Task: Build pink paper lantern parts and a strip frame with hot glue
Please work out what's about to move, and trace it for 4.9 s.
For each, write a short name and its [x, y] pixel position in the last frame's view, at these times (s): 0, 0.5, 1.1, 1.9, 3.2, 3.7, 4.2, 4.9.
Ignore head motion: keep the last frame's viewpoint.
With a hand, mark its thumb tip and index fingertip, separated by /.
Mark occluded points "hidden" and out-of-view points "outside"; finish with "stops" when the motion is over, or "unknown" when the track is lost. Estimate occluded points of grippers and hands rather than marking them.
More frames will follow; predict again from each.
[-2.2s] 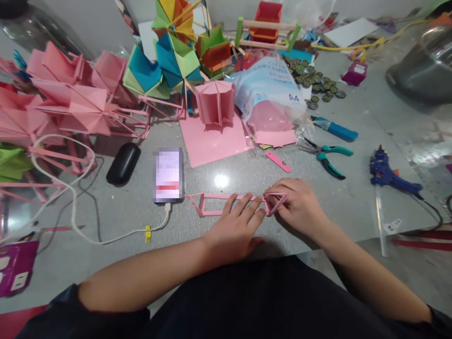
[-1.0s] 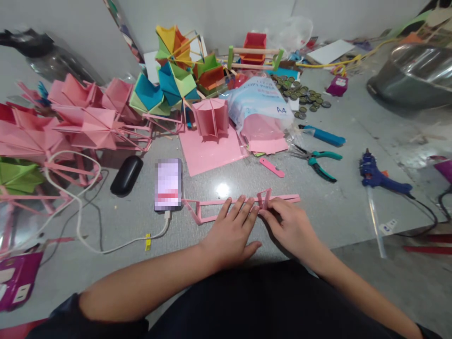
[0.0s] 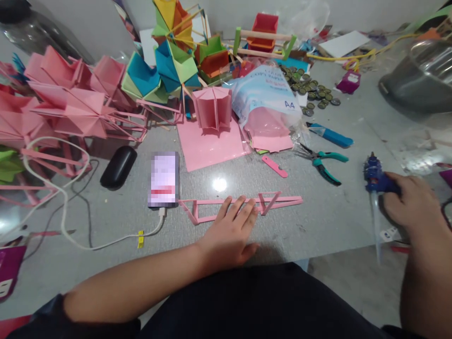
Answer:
blue hot glue gun: [367, 191] [342, 203] [292, 204] [292, 202] [296, 204] [379, 190] stops

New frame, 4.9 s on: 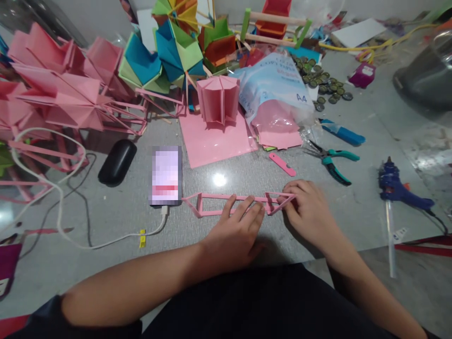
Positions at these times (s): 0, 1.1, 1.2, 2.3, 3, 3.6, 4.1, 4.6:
blue hot glue gun: [396, 188] [396, 188] [396, 188] [396, 188] [396, 188] [360, 198] [326, 207] [304, 201]
right hand: [281, 198]/[281, 203] [275, 193]/[273, 196] [275, 198]/[271, 200] [280, 203]/[267, 202] [396, 209]/[396, 196] unknown

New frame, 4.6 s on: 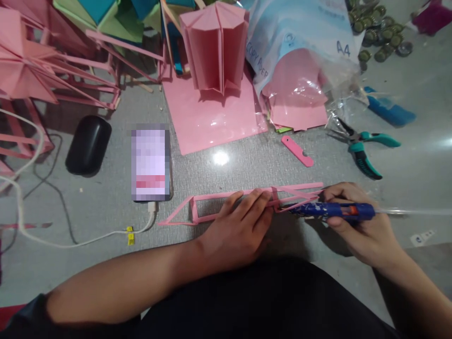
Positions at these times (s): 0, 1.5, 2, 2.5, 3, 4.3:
blue hot glue gun: [328, 210] [438, 248] [342, 230] [329, 219] [329, 217] hidden
right hand: [327, 216]/[325, 210] [386, 234]/[375, 225] [330, 228]/[321, 222] [324, 219]/[324, 213] [326, 218]/[325, 212] unknown

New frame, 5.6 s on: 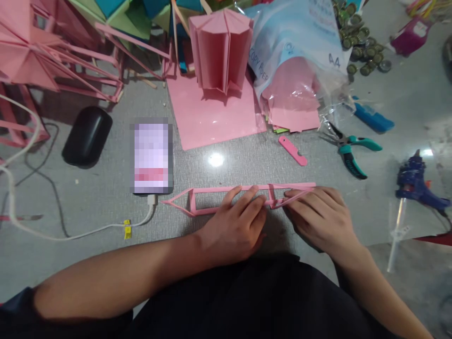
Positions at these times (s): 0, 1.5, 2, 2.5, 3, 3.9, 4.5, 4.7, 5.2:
left hand: [265, 231]/[266, 208] [263, 232]/[274, 212] [263, 233]/[268, 213] [265, 234]/[269, 207] [264, 233]/[268, 206] [193, 247]/[204, 247] [187, 213]/[189, 218] [192, 219]/[196, 224] [193, 219]/[196, 221]
right hand: [289, 202]/[284, 203] [290, 209]/[278, 207] [290, 214]/[272, 210] [289, 211]/[273, 212] [278, 213]/[270, 210] [272, 206]/[271, 212] [273, 207]/[270, 212] [277, 207]/[272, 212] [278, 207]/[273, 214]

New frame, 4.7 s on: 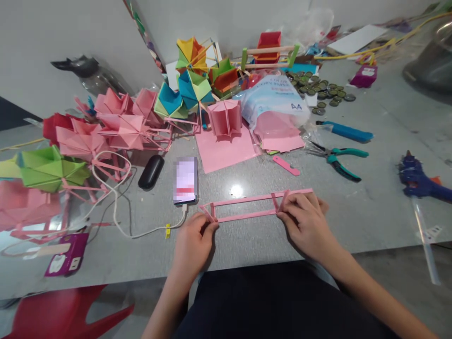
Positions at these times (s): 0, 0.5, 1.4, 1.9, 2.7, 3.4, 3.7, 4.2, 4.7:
pink paper strip frame: [254, 206] [255, 206] [256, 206] [255, 207] [238, 214] [224, 194] [218, 197] [240, 221] [231, 213]
left hand: [213, 221]/[216, 226] [214, 221]/[216, 224] [215, 221]/[215, 226] [215, 221]/[215, 228] [239, 201]/[252, 215] [219, 183]/[217, 182] [203, 187]/[196, 181] [239, 226]/[225, 187] [240, 219]/[223, 202]
right hand: [281, 210]/[279, 217] [281, 209]/[280, 218] [279, 212]/[283, 218] [282, 209]/[283, 217] [280, 186]/[272, 192] [263, 163]/[260, 162] [260, 184]/[255, 182] [250, 196]/[254, 186] [247, 204]/[254, 195]

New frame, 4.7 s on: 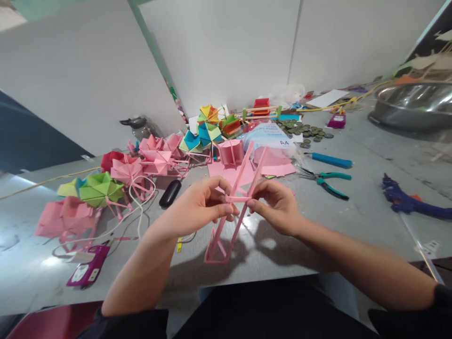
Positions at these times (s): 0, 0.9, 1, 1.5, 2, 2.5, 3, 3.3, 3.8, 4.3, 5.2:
pink paper strip frame: [234, 209] [233, 176] [233, 174] [234, 175] [235, 176] [231, 171] [238, 174] [238, 177] [240, 180] [229, 174] [234, 175]
left hand: [239, 209]/[229, 200] [234, 187]/[228, 187] [234, 185]/[229, 187] [234, 188]/[236, 188] [234, 188]/[234, 186] [234, 183]/[230, 185] [235, 190]/[238, 189] [235, 190]/[240, 188] [235, 194]/[243, 191] [227, 177]/[224, 180] [238, 185]/[231, 187]
right hand: [245, 204]/[251, 200] [235, 184]/[229, 185] [236, 185]/[229, 185] [240, 187]/[233, 188] [257, 168]/[259, 178] [239, 181]/[240, 180] [239, 187]/[236, 192] [241, 187]/[236, 194] [242, 194]/[237, 199] unknown

